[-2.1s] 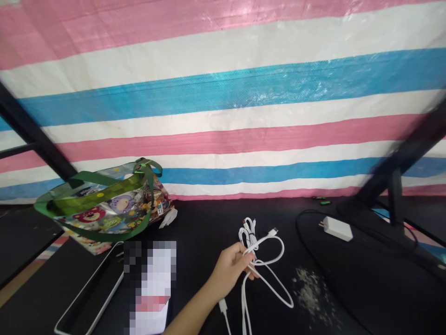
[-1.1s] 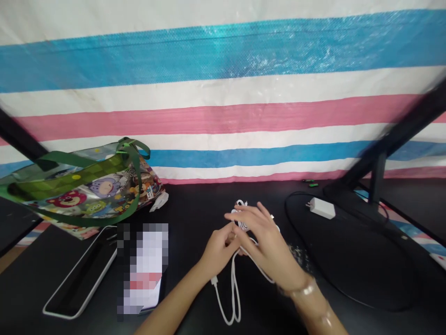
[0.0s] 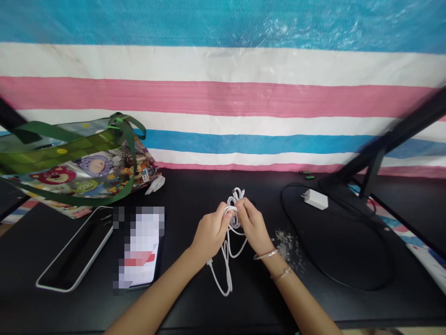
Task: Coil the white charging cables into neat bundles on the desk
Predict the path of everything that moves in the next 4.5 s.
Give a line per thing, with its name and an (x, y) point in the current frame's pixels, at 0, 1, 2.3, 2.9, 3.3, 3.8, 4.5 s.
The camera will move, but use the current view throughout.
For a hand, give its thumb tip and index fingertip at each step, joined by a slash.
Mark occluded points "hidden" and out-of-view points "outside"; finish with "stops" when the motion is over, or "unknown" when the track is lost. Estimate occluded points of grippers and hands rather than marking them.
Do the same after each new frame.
white USB charging cable: (230, 234) (225, 217) (224, 215) (226, 211) (225, 213) stops
left hand: (229, 212)/(229, 220) (213, 191)/(216, 205) (211, 189)/(215, 192) (215, 193)/(219, 194) (212, 198)/(212, 186) (210, 197)/(212, 194) (213, 201)/(218, 198)
right hand: (236, 202)/(237, 215) (234, 208)/(228, 200) (230, 211)/(233, 215) (239, 207)/(237, 208) (236, 208)/(233, 206) (236, 208)/(229, 208) (232, 210)/(222, 210)

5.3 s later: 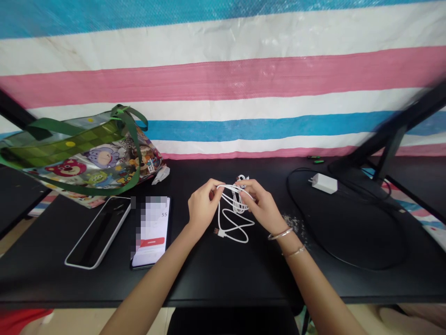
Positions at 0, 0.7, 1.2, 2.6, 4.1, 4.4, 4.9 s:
white USB charging cable: (233, 203) (236, 203) (237, 201) (237, 198) (239, 211) stops
left hand: (219, 188)/(223, 188) (223, 191)/(229, 190) (219, 190)/(227, 191) (218, 189)/(226, 192) (233, 199)/(235, 201) (232, 197)/(236, 197) (233, 198)/(236, 197)
right hand: (238, 192)/(233, 187) (244, 184)/(240, 188) (241, 190)/(239, 184) (249, 183)/(239, 183) (241, 200)/(233, 203) (241, 199)/(231, 200) (242, 199)/(225, 193)

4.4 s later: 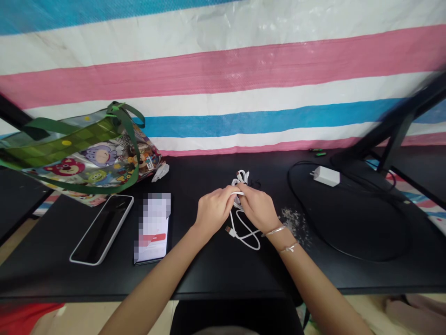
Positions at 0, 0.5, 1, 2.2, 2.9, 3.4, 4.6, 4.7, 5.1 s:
white USB charging cable: (238, 205) (239, 204) (242, 203) (244, 203) (241, 200) (240, 200) (226, 196) (226, 196) (229, 194)
left hand: (231, 193)/(236, 193) (233, 193)/(236, 192) (235, 193)/(242, 196) (250, 197)/(245, 202) (242, 189)/(238, 195) (243, 191)/(241, 195) (214, 168)/(218, 175) stops
right hand: (240, 194)/(230, 195) (241, 193)/(225, 188) (245, 191)/(229, 188) (242, 195)/(226, 184) (238, 189)/(226, 181) (238, 188)/(226, 180) (219, 218)/(226, 211) (220, 215)/(228, 213) (227, 205)/(233, 211)

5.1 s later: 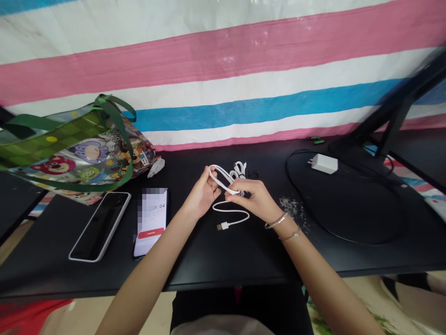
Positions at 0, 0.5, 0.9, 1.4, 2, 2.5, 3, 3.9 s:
white USB charging cable: (224, 185) (227, 181) (234, 179) (244, 175) (244, 176) (239, 177) (242, 185) (245, 185)
left hand: (210, 161)/(212, 170) (215, 162)/(214, 173) (220, 170)/(226, 181) (237, 189)/(238, 190) (240, 189)/(242, 183) (240, 182)/(230, 183) (248, 195)/(238, 192) (238, 181)/(239, 194)
right hand: (222, 197)/(230, 203) (232, 181)/(232, 194) (245, 173)/(241, 192) (271, 158)/(260, 180) (271, 157)/(260, 179) (261, 160)/(253, 180) stops

